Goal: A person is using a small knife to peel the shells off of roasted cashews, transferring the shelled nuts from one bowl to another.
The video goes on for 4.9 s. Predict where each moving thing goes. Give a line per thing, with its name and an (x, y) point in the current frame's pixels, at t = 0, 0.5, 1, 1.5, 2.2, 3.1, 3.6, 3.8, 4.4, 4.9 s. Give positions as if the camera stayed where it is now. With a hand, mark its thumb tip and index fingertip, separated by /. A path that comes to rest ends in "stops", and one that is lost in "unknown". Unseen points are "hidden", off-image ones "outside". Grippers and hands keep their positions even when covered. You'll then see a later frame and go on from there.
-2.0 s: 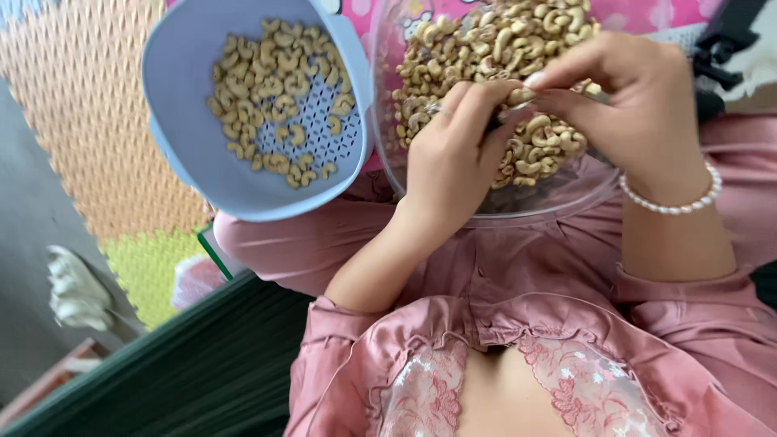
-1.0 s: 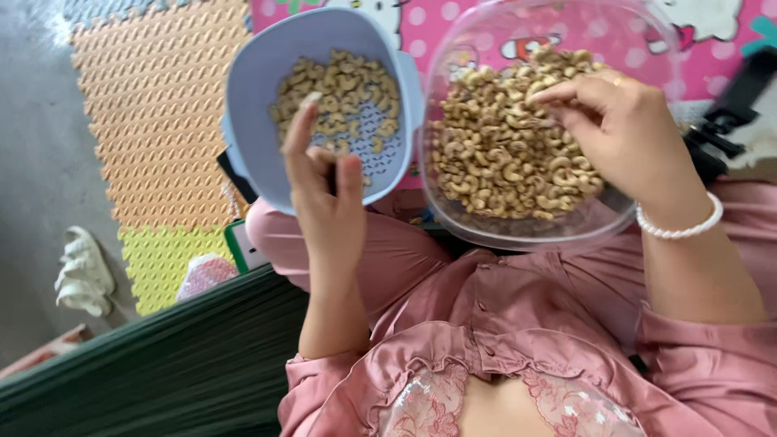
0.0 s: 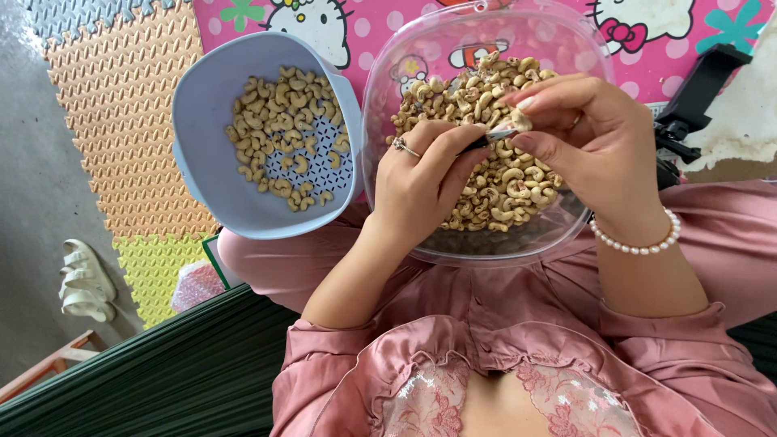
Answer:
small black-handled knife: (482, 141) (485, 141) (476, 141) (476, 143) (478, 142) (477, 142) (473, 141) (456, 137) (448, 168) (356, 189)
cashew nut: (520, 120) (512, 125) (510, 128) (509, 132) (509, 130) (508, 126) (506, 124) (508, 124) (495, 140) (425, 138)
left hand: (480, 149)/(481, 130) (480, 151)/(480, 130) (472, 148)/(469, 131) (473, 150)/(471, 133) (470, 147)/(473, 133) (472, 150)/(472, 133) (471, 149)/(465, 133) (459, 149)/(452, 129) (477, 158)/(472, 145) (430, 151)/(428, 142)
right hand: (515, 138)/(531, 110) (505, 142)/(525, 111) (502, 145)/(517, 114) (504, 150)/(516, 119) (505, 148)/(516, 118) (509, 142)/(535, 112) (505, 142)/(534, 115) (506, 132)/(543, 110) (497, 146)/(528, 125) (506, 120)/(514, 118)

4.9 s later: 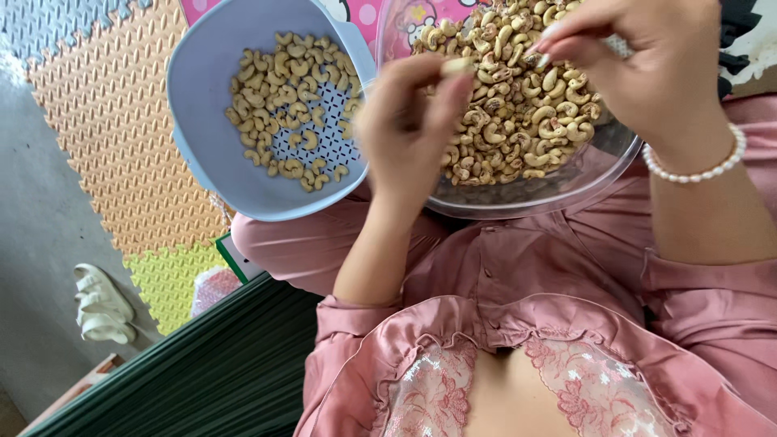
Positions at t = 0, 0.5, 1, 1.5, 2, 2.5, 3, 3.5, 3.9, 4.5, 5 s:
small black-handled knife: (380, 145) (283, 180) (449, 96) (520, 101) (523, 107) (519, 104) (522, 106) (520, 109) (507, 96) (462, 138) (461, 141)
cashew nut: hidden hidden (561, 65) (548, 88) (548, 91) (542, 89) (542, 91) (543, 95) (537, 103) (519, 107) (528, 108)
left hand: (465, 80)/(459, 73) (309, 143)/(291, 122) (457, 92)/(465, 92) (515, 113)/(514, 93) (515, 118)/(521, 92) (513, 111)/(514, 89) (517, 116)/(517, 89) (515, 119)/(514, 97) (499, 112)/(499, 88) (511, 115)/(517, 94) (512, 119)/(513, 96)
right hand: (539, 43)/(545, 43) (573, 72)/(574, 84) (551, 71)/(558, 57) (544, 98)/(557, 91) (551, 106)/(555, 96) (546, 105)/(552, 94) (549, 109)/(550, 93) (548, 110)/(552, 104) (541, 114)/(549, 114) (525, 111)/(541, 98) (523, 121)/(540, 108)

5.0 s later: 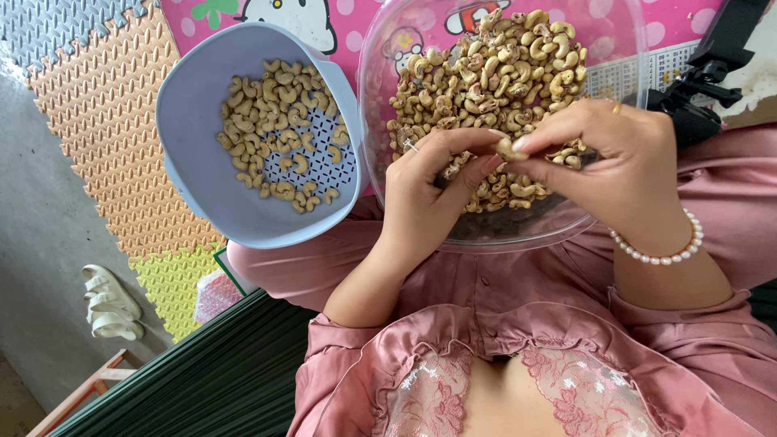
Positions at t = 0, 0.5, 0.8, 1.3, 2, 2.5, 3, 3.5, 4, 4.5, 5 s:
small black-handled knife: (442, 181) (442, 184) (447, 183) (521, 161) (514, 155) (519, 152) (512, 143) (508, 139) (477, 165) (234, 214) (459, 147)
cashew nut: (510, 148) (514, 160) (523, 166) (548, 139) (549, 141) (546, 135) (542, 132) (538, 138) (495, 150) (257, 150) hidden
left hand: (492, 160)/(493, 139) (500, 168)/(495, 153) (502, 170)/(489, 151) (513, 174)/(515, 151) (507, 172)/(513, 149) (498, 169)/(512, 147) (495, 160)/(505, 138) (492, 157)/(500, 136) (505, 162)/(499, 146) (242, 172)/(200, 156) (494, 139)/(491, 99)
right hand: (506, 159)/(522, 148) (514, 178)/(510, 152) (506, 198)/(531, 149) (528, 178)/(580, 121) (533, 171)/(597, 108) (532, 164)/(593, 112) (528, 152)/(593, 102) (527, 157)/(592, 107) (495, 163)/(530, 130) (541, 136)/(555, 123) (536, 141)/(537, 134)

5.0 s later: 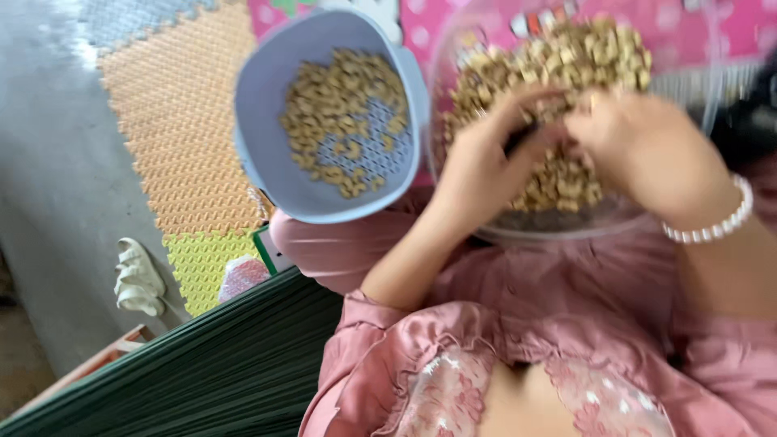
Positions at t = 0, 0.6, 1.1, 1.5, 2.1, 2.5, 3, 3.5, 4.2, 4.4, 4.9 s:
small black-handled knife: (520, 136) (526, 135) (530, 131) (526, 135) (522, 130) (549, 131) (559, 136) (560, 131) (559, 123) stops
cashew nut: hidden hidden (562, 112) (561, 125) (574, 113) (590, 103) (591, 108) (590, 109) stops
left hand: (555, 131)/(558, 91) (554, 137)/(552, 102) (552, 137)/(549, 91) (551, 141)/(542, 99) (558, 142)/(531, 93) (552, 141)/(549, 120) (556, 143)/(556, 125) (546, 139)/(549, 124) (550, 134)/(547, 118) stops
right hand: (587, 146)/(588, 139) (570, 130)/(560, 117) (567, 131)/(557, 95) (561, 144)/(555, 104) (572, 130)/(578, 89) (580, 123)/(592, 82) (575, 131)/(583, 90) (576, 132)/(588, 90) (575, 117)/(584, 89) (571, 127)/(585, 87) (569, 131)/(583, 94)

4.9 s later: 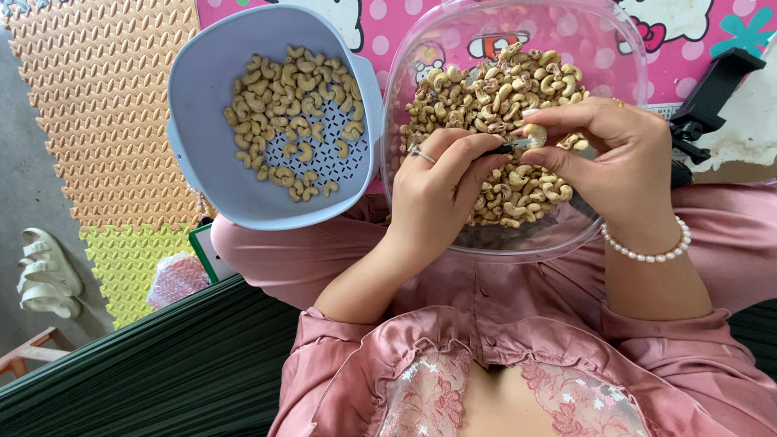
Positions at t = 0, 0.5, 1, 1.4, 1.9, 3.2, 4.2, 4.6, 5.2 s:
small black-handled knife: (506, 148) (513, 155) (511, 156) (507, 153) (508, 155) (510, 156) (501, 151) (483, 163) (473, 170)
cashew nut: (534, 134) (538, 135) (538, 140) (539, 137) (536, 136) (534, 140) (536, 140) (533, 156) (511, 156)
right hand: (519, 153)/(534, 119) (520, 156)/(536, 117) (518, 149)/(532, 124) (520, 146)/(536, 122) (516, 147)/(533, 122) (514, 153)/(529, 127) (514, 159)/(530, 123) (518, 173)/(536, 163) (512, 187)/(531, 125)

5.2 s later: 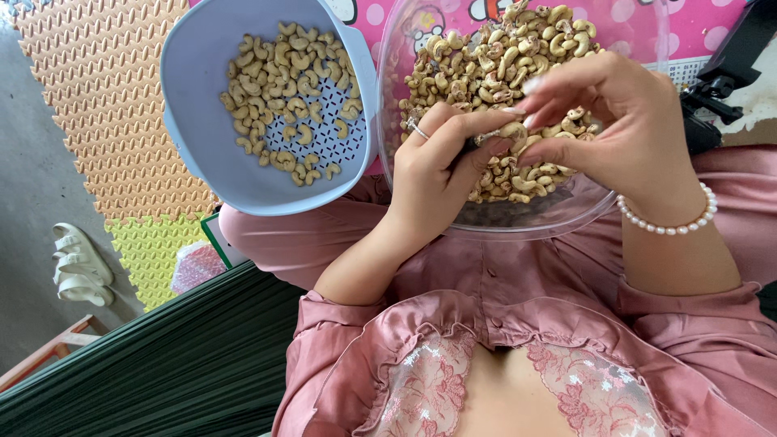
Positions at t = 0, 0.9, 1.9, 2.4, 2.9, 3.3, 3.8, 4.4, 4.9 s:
small black-handled knife: (474, 143) (524, 130) (524, 118) (521, 118) stops
cashew nut: (515, 126) (555, 107) (562, 97) (560, 92) (556, 99) (553, 99) stops
left hand: (501, 140)/(508, 114) (525, 137)/(522, 117) (517, 131)/(520, 109) (520, 131)/(516, 105) (514, 128)/(513, 107) (514, 131)/(516, 111) (510, 126)/(509, 104) (509, 128)/(508, 103) (515, 131)/(515, 107)
right hand: (517, 161)/(536, 90) (532, 133)/(547, 86) (538, 100)/(551, 81) (532, 107)/(555, 68) (532, 106)/(558, 82) (527, 114)/(554, 80) (528, 109)/(560, 79) (525, 114)/(561, 78) (527, 126)/(556, 83)

